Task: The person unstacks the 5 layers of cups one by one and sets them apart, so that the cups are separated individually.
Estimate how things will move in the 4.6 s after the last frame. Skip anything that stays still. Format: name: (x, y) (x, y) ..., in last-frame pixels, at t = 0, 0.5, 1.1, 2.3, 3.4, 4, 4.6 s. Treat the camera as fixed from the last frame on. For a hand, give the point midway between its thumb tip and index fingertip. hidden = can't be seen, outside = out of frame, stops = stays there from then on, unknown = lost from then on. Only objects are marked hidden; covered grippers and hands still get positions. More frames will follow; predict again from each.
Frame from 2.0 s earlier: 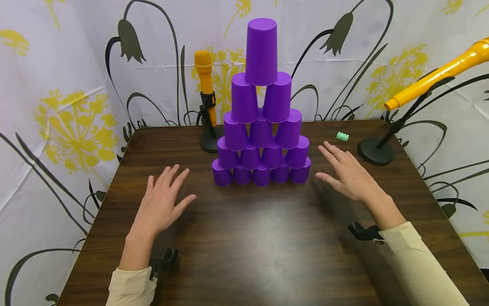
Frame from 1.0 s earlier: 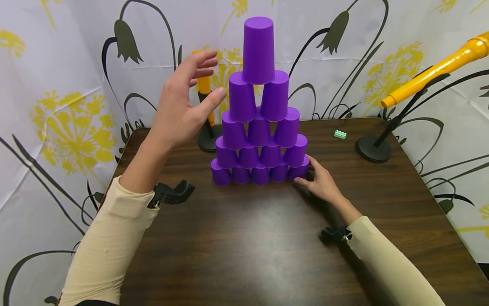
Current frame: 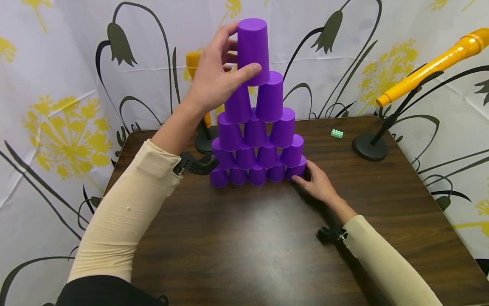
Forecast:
purple plastic cup: (253, 51) (197, 45) (127, 145) (123, 176) (128, 174) stops
left hand: (243, 47) (188, 46) (120, 143) (113, 176) (97, 140) (208, 104) (229, 96)

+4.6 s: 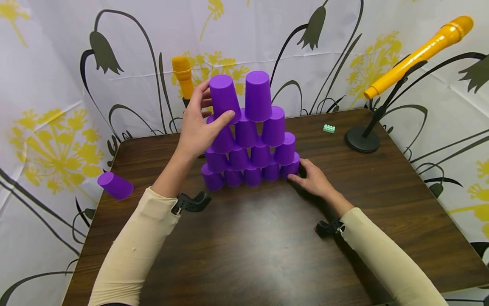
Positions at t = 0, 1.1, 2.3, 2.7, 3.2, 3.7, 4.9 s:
purple plastic cup: (225, 99) (151, 124) (140, 180) (141, 180) (141, 180) (144, 176) (144, 176)
left hand: (215, 98) (144, 124) (129, 178) (128, 179) (129, 181) (116, 182) (252, 88)

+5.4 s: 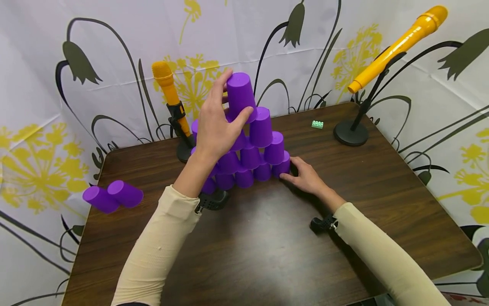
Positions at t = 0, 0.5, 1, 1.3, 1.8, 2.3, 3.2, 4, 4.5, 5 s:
purple plastic cup: (241, 96) (189, 106) (147, 177) (147, 185) stops
purple plastic cup: (195, 128) (195, 128) (195, 128) (195, 128) (195, 128) (195, 128) (195, 128) (207, 137) (208, 137) (180, 143)
left hand: (233, 90) (179, 103) (138, 170) (139, 179) (138, 183) (137, 183) (134, 172) (197, 134) (199, 134) (168, 142)

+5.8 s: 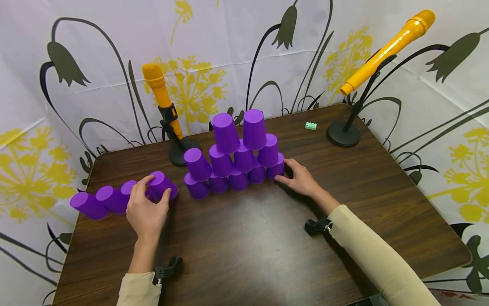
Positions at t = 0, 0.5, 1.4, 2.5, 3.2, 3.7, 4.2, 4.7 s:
purple plastic cup: (225, 133) (225, 133) (225, 133) (225, 133) (226, 132) (214, 135) (121, 187) (83, 229)
left hand: (154, 181) (156, 183) (146, 182) (209, 133) (216, 131) (201, 135) (109, 187) (71, 225)

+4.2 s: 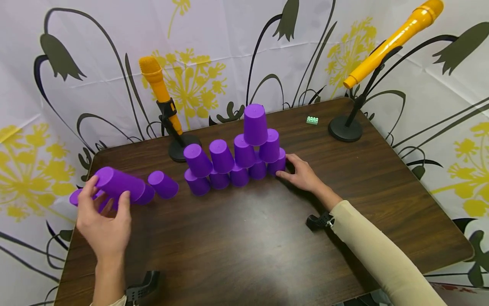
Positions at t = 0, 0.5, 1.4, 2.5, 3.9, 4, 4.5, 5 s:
purple plastic cup: (120, 184) (83, 227) (88, 224) (84, 223) stops
purple plastic cup: (255, 124) (255, 124) (255, 124) (255, 124) (249, 128) (241, 132) (143, 187) (116, 217)
left hand: (107, 184) (70, 223) (74, 224) (162, 159) (242, 125) (233, 130) (135, 186) (107, 214)

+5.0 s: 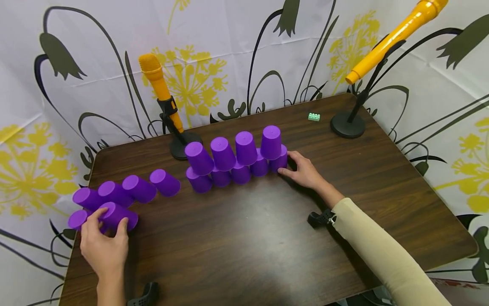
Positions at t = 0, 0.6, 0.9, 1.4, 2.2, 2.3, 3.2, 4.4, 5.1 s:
purple plastic cup: (199, 158) (199, 158) (199, 158) (199, 158) (199, 158) (199, 158) (193, 163) (141, 206) (141, 206)
left hand: (110, 212) (108, 209) (105, 210) (99, 205) (181, 159) (184, 157) (183, 159) (132, 203) (128, 202)

